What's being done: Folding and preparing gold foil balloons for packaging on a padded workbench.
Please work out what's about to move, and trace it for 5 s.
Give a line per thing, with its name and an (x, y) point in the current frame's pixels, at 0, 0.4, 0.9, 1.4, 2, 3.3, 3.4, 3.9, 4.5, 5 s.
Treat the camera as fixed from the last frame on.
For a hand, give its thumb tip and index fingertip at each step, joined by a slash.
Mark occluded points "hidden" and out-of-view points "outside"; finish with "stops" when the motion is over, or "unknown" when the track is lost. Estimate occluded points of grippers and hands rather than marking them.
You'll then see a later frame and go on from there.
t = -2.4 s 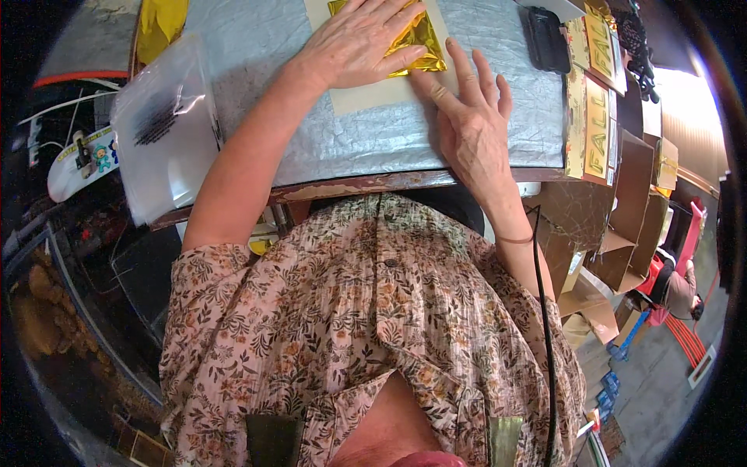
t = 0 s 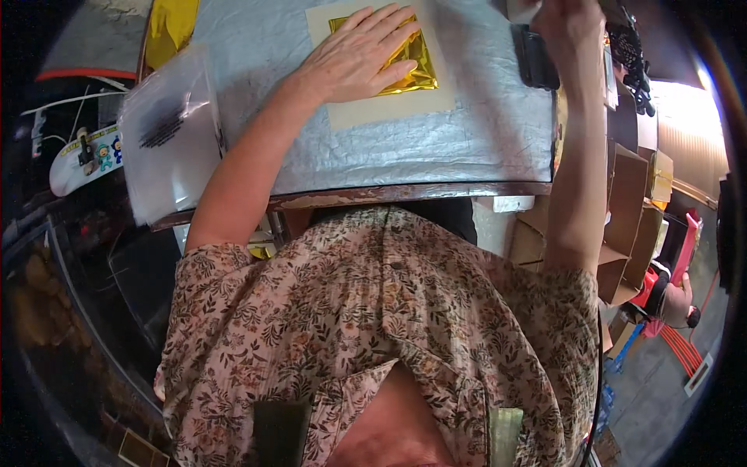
left hand: (416, 64)/(424, 23) (426, 66)/(436, 23) (427, 67)/(437, 20) (428, 63)/(438, 23) (433, 77)/(437, 25) (432, 76)/(439, 26) (431, 78)/(437, 26) (432, 81)/(438, 25) (425, 88)/(428, 30) (423, 85)/(422, 13)
right hand: (562, 1)/outside (456, 112)/(450, 88) (444, 111)/(442, 98) (429, 119)/(428, 108) (433, 118)/(439, 119) (424, 118)/(428, 123) (422, 117)/(429, 120) (474, 123)/(469, 118) (418, 7)/outside (422, 10)/outside

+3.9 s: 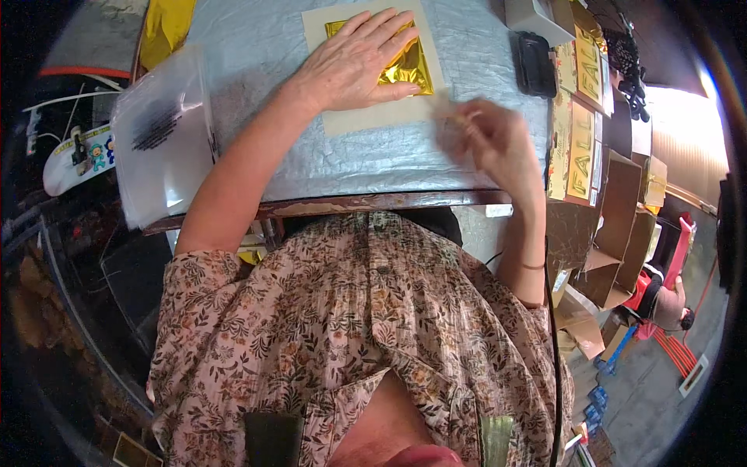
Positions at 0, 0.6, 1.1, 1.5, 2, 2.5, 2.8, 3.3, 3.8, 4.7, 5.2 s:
left hand: (411, 84)/(415, 27) (405, 91)/(406, 33) (403, 89)/(398, 16) (377, 105)/(359, 14) (364, 113)/(344, 13) (365, 116)/(341, 15) (356, 116)/(335, 16) (398, 83)/(391, 26) (406, 100)/(408, 45) stops
right hand: (456, 123)/(451, 119) (394, 10)/outside (398, 13)/outside (386, 19)/outside (370, 35)/outside (395, 30)/outside (393, 34)/outside (398, 31)/outside outside outside (390, 21)/(414, 25)

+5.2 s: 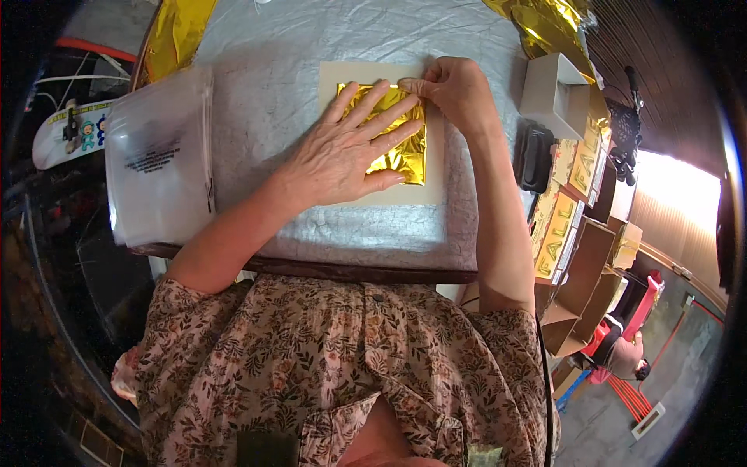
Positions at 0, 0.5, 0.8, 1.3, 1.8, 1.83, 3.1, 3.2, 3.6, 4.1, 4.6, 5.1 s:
folded gold foil balloon: (383, 133) (383, 133) (383, 133) (384, 133) (421, 128) (426, 133) (424, 196) (424, 198) (366, 225) (319, 276) (334, 270) (400, 243)
beige cardboard backing card: (383, 133) (383, 133) (383, 133) (386, 132) (420, 127) (424, 131) (419, 186) (419, 189) (364, 218) (311, 266) (330, 258) (398, 232)
left hand: (402, 178)/(421, 123) (401, 170)/(420, 117) (403, 162)/(416, 101) (405, 160)/(412, 92) (362, 109)/(369, 106) (366, 116)/(375, 114) (347, 152)/(349, 150) (385, 89)/(382, 74) (565, 78)/(560, 76) (517, 167)/(519, 159) (501, 163)/(498, 156) (398, 166)/(395, 148)
right hand: (406, 83)/(429, 90) (504, 170)/(518, 167) (449, 120)/(455, 120) (427, 124)/(430, 131) (463, 138)/(457, 137) (466, 140)/(459, 138) (456, 201)/(450, 194) (450, 204)/(443, 200) (395, 229)/(385, 221) (354, 272)/(357, 277) (375, 264)/(366, 258) (439, 240)/(428, 229)

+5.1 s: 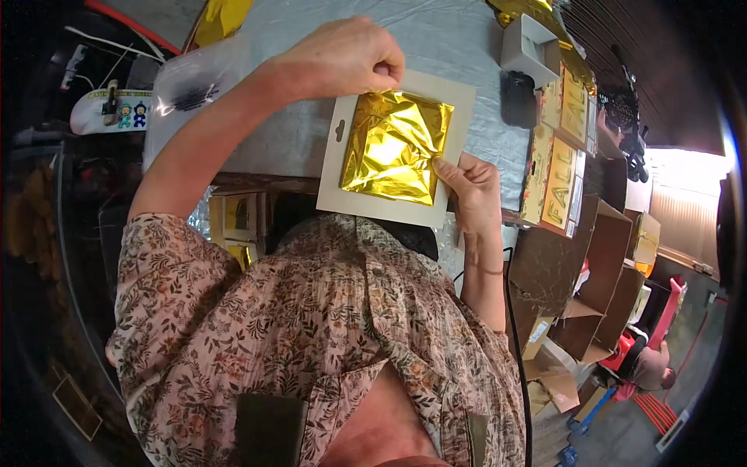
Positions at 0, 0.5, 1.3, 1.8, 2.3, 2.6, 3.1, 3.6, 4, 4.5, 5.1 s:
folded gold foil balloon: (396, 147) (409, 131) (452, 93) (431, 97) (438, 116) (439, 130) (427, 112) (417, 107) (414, 97) (400, 95) (397, 61)
beige cardboard backing card: (396, 147) (406, 129) (448, 95) (427, 98) (433, 116) (435, 130) (426, 115) (415, 109) (412, 99) (399, 98) (394, 64)
clear plastic bag with warning print: (193, 93) (193, 93) (193, 93) (183, 116) (285, 86) (312, 92) (311, 83) (309, 88) (307, 82) (313, 83) (330, 48)
left hand: (389, 83)/(388, 76) (369, 107)/(371, 103) (212, 134)/(206, 120) (208, 122)/(205, 117) (332, 63)/(316, 62) (366, 81)/(347, 76) (359, 101)/(345, 80) (354, 99)/(345, 100) (353, 100)/(345, 102) (364, 96)/(354, 99) (242, 84)/(241, 76)
right hand: (436, 163)/(427, 156) (447, 155)/(440, 153) (482, 120)/(475, 112) (465, 122)/(454, 112) (474, 138)/(466, 136) (473, 140)/(467, 143) (461, 121)/(458, 128) (452, 116)/(448, 123) (446, 107)/(443, 113) (426, 109)/(427, 118) (432, 82)/(427, 85)

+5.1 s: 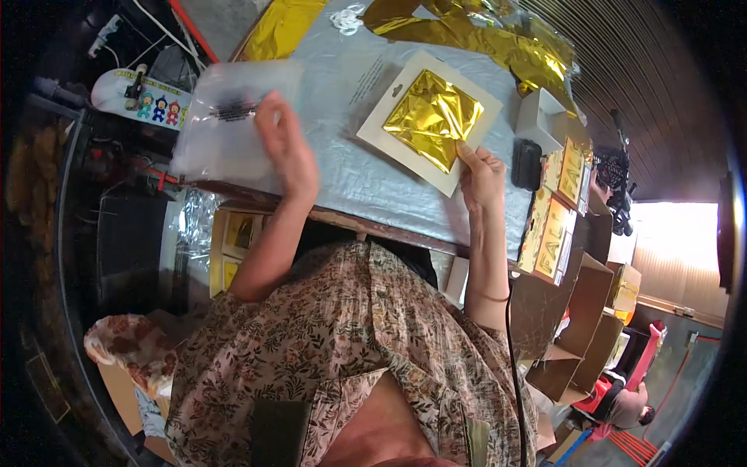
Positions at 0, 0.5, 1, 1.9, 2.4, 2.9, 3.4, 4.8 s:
folded gold foil balloon: (433, 118) (410, 136) (396, 129) (397, 133) (429, 137) (427, 147) (423, 147) (415, 162)
beige cardboard backing card: (430, 120) (407, 136) (395, 130) (395, 133) (427, 135) (426, 145) (419, 145) (416, 159)
clear plastic bag with warning print: (383, 96) (374, 121) (386, 124) (392, 129) (425, 132) (425, 142) (419, 143) (417, 157)
left hand: (297, 108)/(295, 100) (348, 95)/(391, 84) (383, 106)/(418, 96) (404, 128)/(422, 112) (328, 93)/(351, 71) (378, 133)/(380, 82) (354, 110)/(390, 101) (371, 157)/(372, 103)
right hand: (460, 142)/(455, 144) (442, 160)/(433, 160) (438, 157)/(443, 153) (435, 162)/(444, 164) (468, 165)/(476, 164) (468, 175)/(476, 174) (462, 174)/(458, 162) (461, 185)/(469, 184)

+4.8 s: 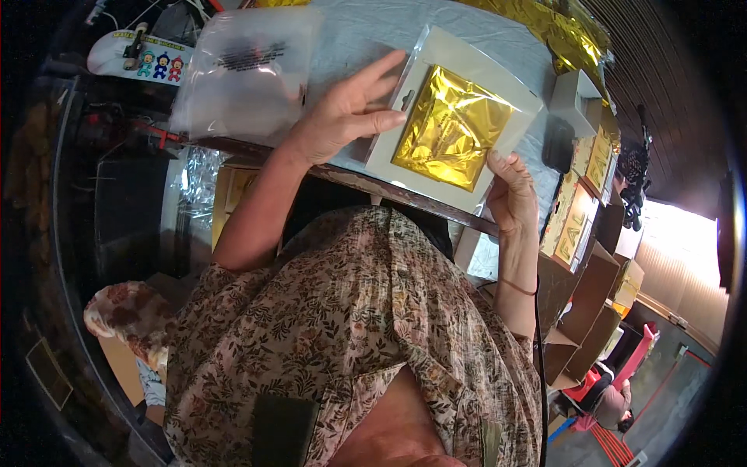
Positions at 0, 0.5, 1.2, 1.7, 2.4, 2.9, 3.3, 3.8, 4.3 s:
folded gold foil balloon: (451, 127) (438, 132) (436, 138) (447, 114) (436, 118) (429, 112) stops
beige cardboard backing card: (451, 124) (439, 129) (433, 131) (443, 110) (433, 115) (426, 112) stops
clear plastic bag with warning print: (452, 121) (443, 127) (439, 127) (446, 105) (436, 110) (428, 110) stops
left hand: (402, 116)/(405, 58) (404, 123)/(421, 89) (449, 81)/(448, 65) (425, 63)/(432, 63) (416, 45)/(424, 50) (405, 38)/(404, 23) (413, 138)/(423, 78) (411, 144)/(422, 79) (399, 53)/(382, 37)
right hand: (493, 157)/(502, 158) (480, 156)/(491, 156) (483, 126)/(492, 124) (507, 108)/(500, 109) (492, 100)/(489, 105) (489, 99)/(500, 89) (415, 127)/(453, 91) (422, 133)/(461, 97) (496, 100)/(510, 84)

